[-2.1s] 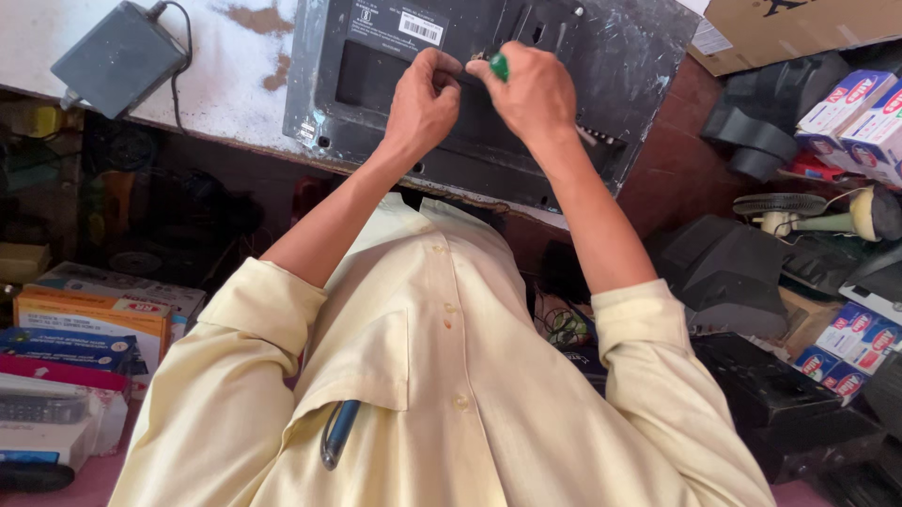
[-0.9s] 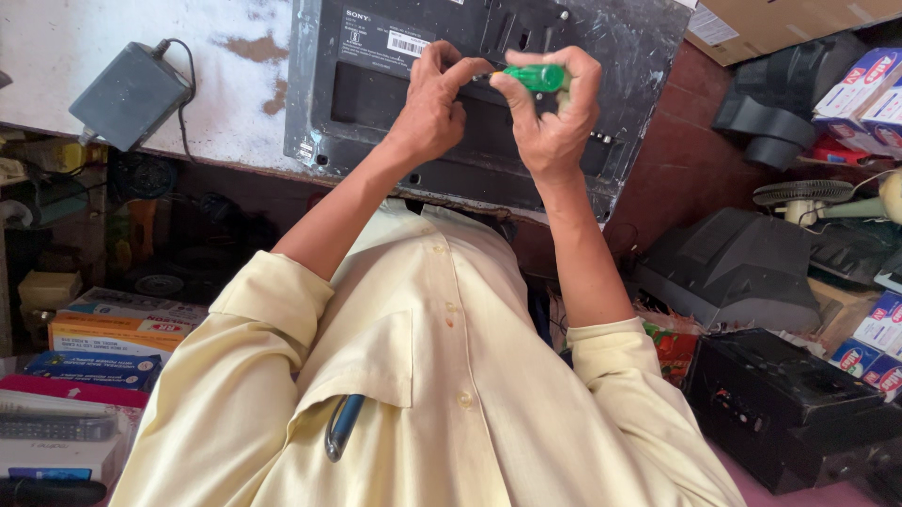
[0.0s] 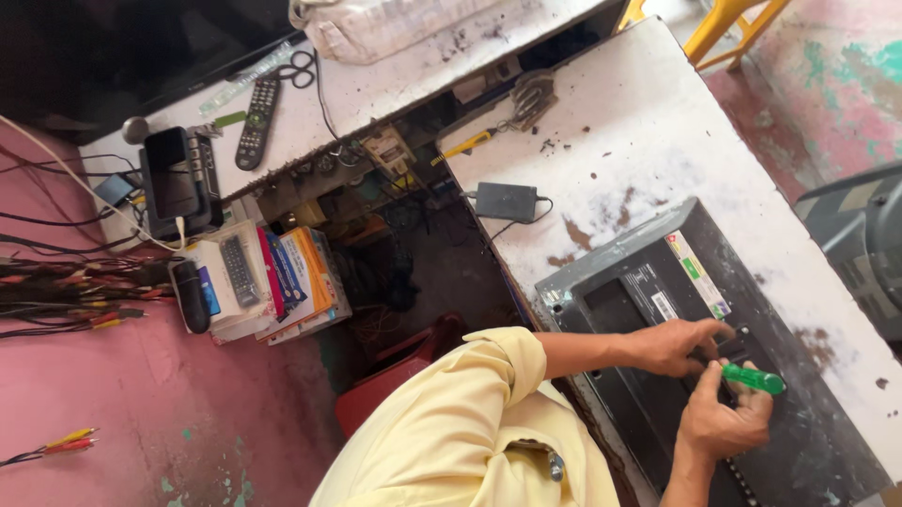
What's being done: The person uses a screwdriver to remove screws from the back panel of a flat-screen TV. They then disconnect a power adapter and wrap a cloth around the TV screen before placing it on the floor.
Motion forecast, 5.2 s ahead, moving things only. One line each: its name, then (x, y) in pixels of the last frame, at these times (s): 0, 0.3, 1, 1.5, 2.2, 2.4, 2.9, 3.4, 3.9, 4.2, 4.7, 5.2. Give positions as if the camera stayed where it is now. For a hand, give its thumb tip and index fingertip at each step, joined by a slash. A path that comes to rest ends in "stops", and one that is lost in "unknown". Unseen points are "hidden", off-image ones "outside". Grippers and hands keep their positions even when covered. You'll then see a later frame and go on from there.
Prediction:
green-handled screwdriver: (748, 377) (755, 391) (764, 393) (760, 381) (762, 375) (753, 385) (754, 376) (753, 378) (751, 382) (784, 385) (833, 364) (833, 360)
left hand: (706, 375)/(730, 341) (701, 366)/(713, 360) (708, 372)/(723, 364) (709, 372)/(724, 367) (703, 365)/(711, 360) (699, 366)/(716, 370) (646, 282)/(656, 274) (630, 270)/(637, 267) (656, 292)/(664, 289) (707, 344)/(751, 318) (694, 325)/(757, 332) (696, 327)/(755, 330)
right hand: (715, 366)/(740, 368) (711, 364)/(742, 364) (728, 363)/(747, 367) (726, 365)/(748, 368) (742, 375)/(803, 380) (766, 384)/(789, 378) (769, 390)/(800, 379) (766, 377)/(785, 406) (782, 384)/(787, 413) (772, 379)/(836, 395) (821, 364)/(881, 376) (819, 358)/(874, 368)

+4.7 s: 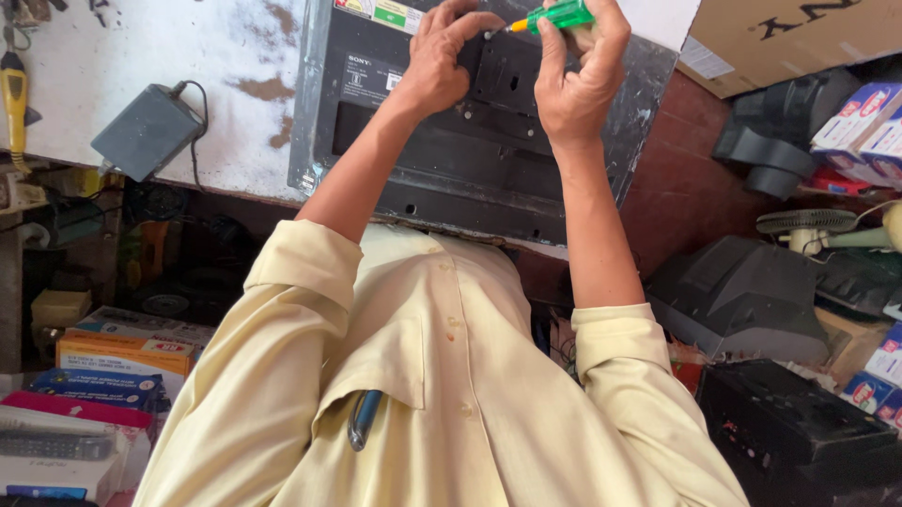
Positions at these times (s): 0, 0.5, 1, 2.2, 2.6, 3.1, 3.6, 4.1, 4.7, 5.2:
green-handled screwdriver: (550, 18) (546, 14) (538, 14) (548, 12) (548, 2) (538, 9) (527, 18) (508, 23) (509, 30) (519, 23)
left hand: (449, 71)/(496, 25) (453, 70)/(493, 25) (459, 66)/(493, 24) (505, 28)/(503, 12) (504, 28)/(504, 2) (500, 30)/(500, 16) (502, 32)/(507, 16) (487, 46)/(485, 8) (261, 107)/(253, 97) (296, 114)/(293, 105)
right hand: (544, 26)/outside (538, 22)/outside (532, 17)/(563, 11) (492, 17)/outside (501, 8)/outside (490, 19)/outside (485, 23)/outside (528, 2)/(546, 2) outside/(571, 38) (538, 1)/(561, 20)

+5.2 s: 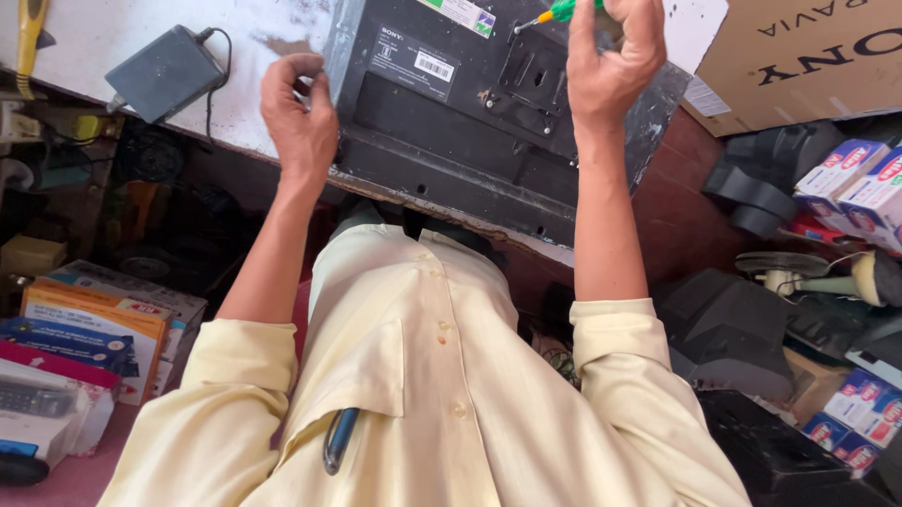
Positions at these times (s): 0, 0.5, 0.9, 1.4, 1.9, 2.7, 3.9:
green-handled screwdriver: (561, 11) (643, 35) (665, 53) (661, 49) (645, 39) (643, 31) (636, 46)
left hand: (322, 77)/(321, 66) (543, 90)/(562, 20) (560, 105)/(592, 48) (560, 102)/(589, 48) (597, 54)/(599, 42) (593, 50)/(594, 40) (600, 66)/(609, 46)
right hand: outside/(602, 13) (657, 35)/(731, 22) (658, 56)/(718, 36) (644, 43)/(689, 30) (627, 63)/(694, 18) (603, 37)/(627, 17) (672, 29)/(697, 19)

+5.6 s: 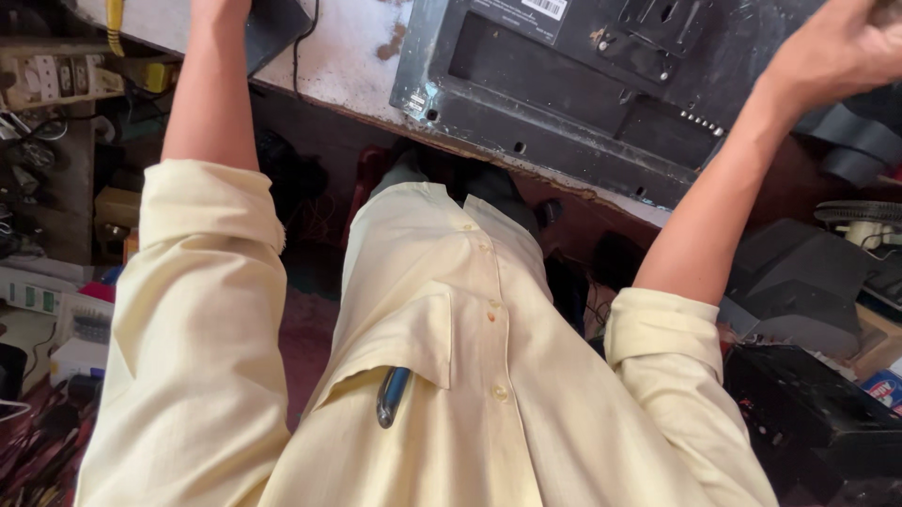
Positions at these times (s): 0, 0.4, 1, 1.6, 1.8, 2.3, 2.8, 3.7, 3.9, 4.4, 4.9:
green-handled screwdriver: hidden outside outside outside outside (603, 120) (577, 144) (475, 135) (470, 131) (449, 142) (445, 152)
right hand: outside/(854, 16) outside outside outside outside (593, 118)/(678, 76) (558, 145)/(628, 108) (467, 138)/(482, 117) (462, 133)/(474, 112) (444, 145)/(450, 109) (439, 144)/(436, 112)

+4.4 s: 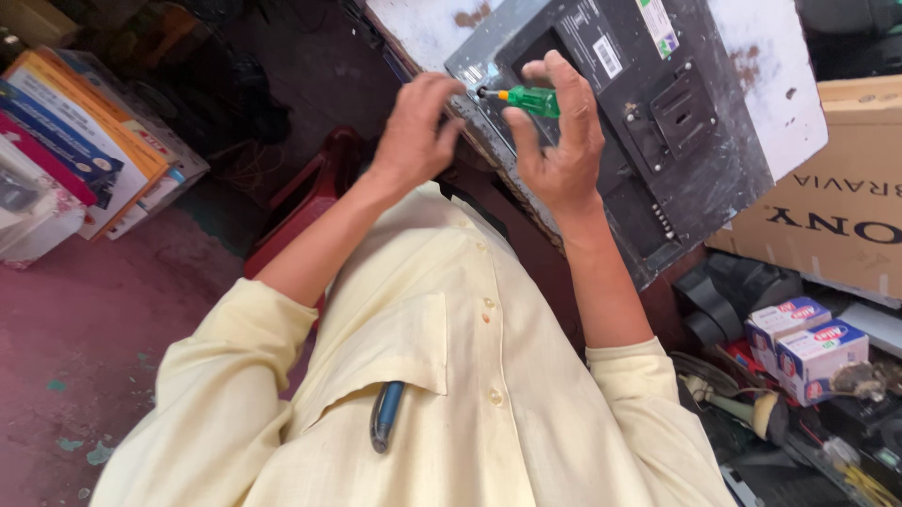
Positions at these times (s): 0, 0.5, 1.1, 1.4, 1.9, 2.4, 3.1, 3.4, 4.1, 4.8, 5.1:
green-handled screwdriver: (524, 99) (515, 107) (501, 94) (509, 90) (522, 91) (523, 111) (514, 87) (513, 85) (517, 75) (517, 94) (514, 93)
left hand: (460, 118)/(461, 88) (507, 107)/(498, 89) (483, 102)/(501, 77) (496, 106)/(497, 65) (494, 115)/(477, 67) (491, 113)/(469, 58) stops
right hand: (511, 104)/(553, 63) (509, 100)/(535, 61) (518, 89)/(528, 70) (519, 81)/(543, 87) (513, 91)/(543, 96) (508, 94)/(540, 112) (497, 93)/(532, 101) (500, 95)/(533, 100) (514, 79)/(544, 85) (508, 94)/(533, 98) (504, 101)/(530, 104)

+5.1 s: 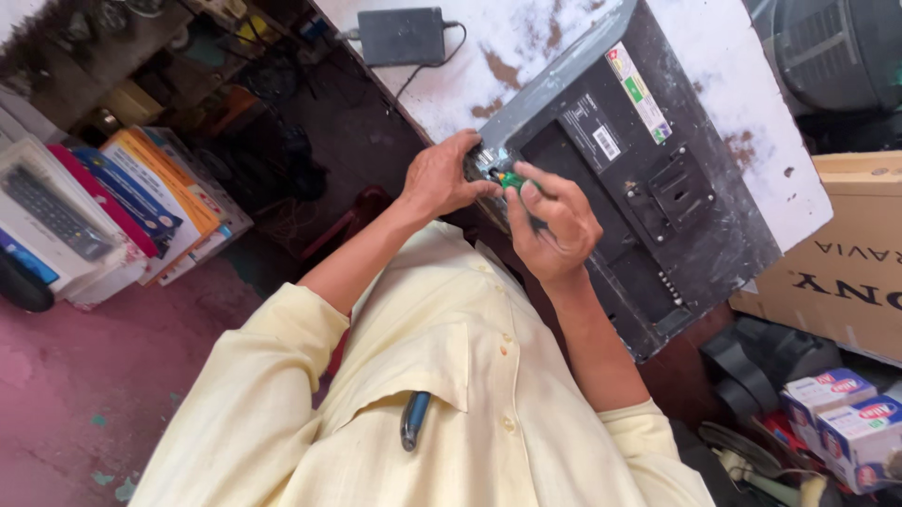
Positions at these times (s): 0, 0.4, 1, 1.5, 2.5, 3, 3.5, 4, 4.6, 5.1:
green-handled screwdriver: (514, 182) (519, 187) (540, 187) (708, 264) (653, 361) (643, 335) (626, 311) (607, 274) (587, 270) (584, 273)
left hand: (499, 194)/(478, 140) (460, 115)/(463, 90) unknown
right hand: (506, 187)/(527, 192) (502, 184)/(529, 200) (521, 188)/(561, 183) (725, 275)/(772, 290) (656, 361)/(701, 370) (646, 338)/(687, 343) (629, 314)/(661, 309) (606, 271)/(627, 268) (580, 267)/(606, 256) (574, 277)/(597, 256)

